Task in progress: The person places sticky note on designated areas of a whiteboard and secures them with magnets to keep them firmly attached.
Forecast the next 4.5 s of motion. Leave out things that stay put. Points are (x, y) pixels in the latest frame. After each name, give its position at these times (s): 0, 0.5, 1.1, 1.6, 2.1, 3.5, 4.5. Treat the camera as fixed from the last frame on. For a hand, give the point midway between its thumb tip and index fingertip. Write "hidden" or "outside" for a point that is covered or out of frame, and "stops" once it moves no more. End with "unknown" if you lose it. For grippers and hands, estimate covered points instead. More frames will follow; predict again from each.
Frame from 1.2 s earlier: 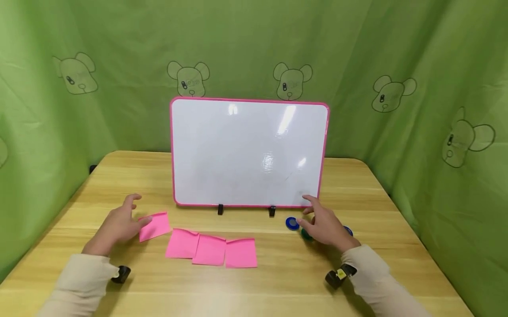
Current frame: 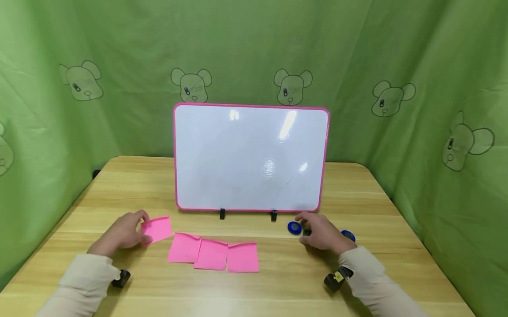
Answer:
pink sticky note: (157, 230) (157, 231) (158, 230) (156, 226) (154, 217) (164, 198) (168, 195)
round green magnet: (308, 232) (308, 232) (310, 233) hidden hidden (308, 210) (306, 205)
left hand: (164, 230) (164, 232) (166, 231) (161, 222) (159, 212) (167, 194) (172, 190)
right hand: (308, 228) (311, 232) (315, 233) (314, 230) (314, 226) (318, 206) (316, 201)

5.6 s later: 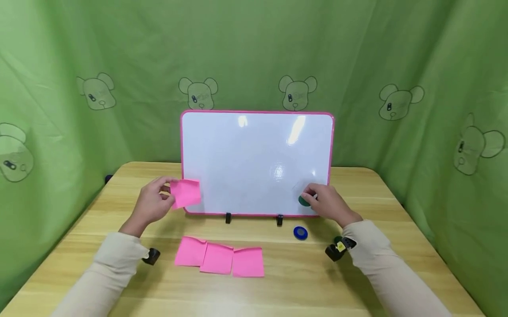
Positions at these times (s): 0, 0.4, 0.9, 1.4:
round green magnet: (305, 200) (301, 194) (296, 187) (292, 180)
right hand: (315, 198) (310, 192) (306, 184) (304, 177)

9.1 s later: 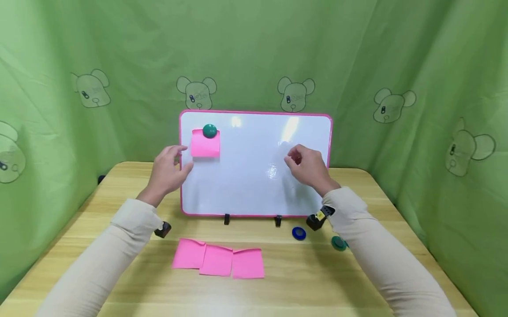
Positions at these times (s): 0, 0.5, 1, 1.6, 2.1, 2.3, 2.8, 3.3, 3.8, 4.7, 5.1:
left hand: (203, 155) (197, 174) (191, 189) (180, 206) (191, 212) (193, 212) (203, 216) (208, 222) (212, 231) (208, 243) (206, 243)
right hand: (299, 159) (321, 178) (334, 191) (341, 207) (334, 217) (330, 221) (319, 221) (315, 219) (313, 225) (307, 230) (308, 232)

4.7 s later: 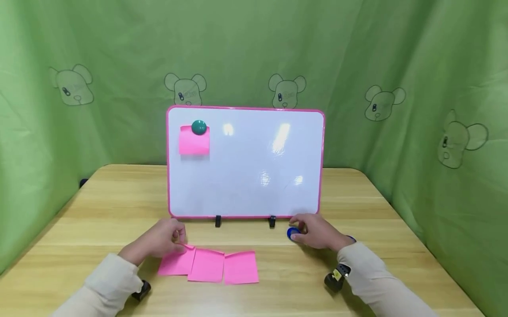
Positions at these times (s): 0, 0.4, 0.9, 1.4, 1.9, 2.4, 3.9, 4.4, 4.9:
pink sticky note: (177, 261) (176, 260) (175, 262) (175, 263) (176, 254) (172, 243) (191, 219) (199, 208) (204, 199)
round blue magnet: (294, 233) (295, 233) (300, 232) (300, 232) (303, 231) (303, 230) (302, 216) (297, 207) (296, 199)
left hand: (197, 246) (195, 246) (196, 250) (189, 245) (188, 236) (184, 228) (201, 210) (209, 203) (214, 198)
right hand: (302, 230) (303, 232) (307, 231) (308, 229) (311, 229) (309, 232) (309, 221) (305, 210) (305, 202)

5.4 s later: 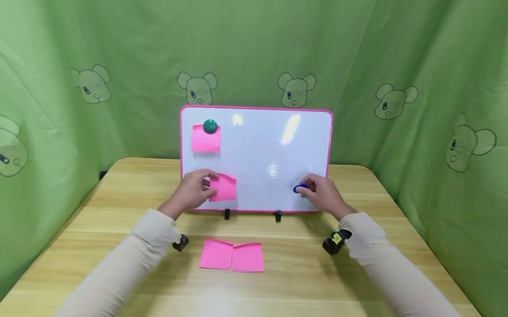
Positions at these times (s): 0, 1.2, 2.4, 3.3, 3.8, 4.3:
pink sticky note: (223, 188) (238, 168) (251, 158) (259, 146) stops
round blue magnet: (300, 188) (292, 168) (284, 156) (277, 150) (272, 143) (266, 135)
left hand: (231, 185) (244, 167) (257, 156) (265, 146) (264, 142) (264, 141)
right hand: (311, 188) (306, 168) (299, 156) (293, 151) (288, 143) (282, 136)

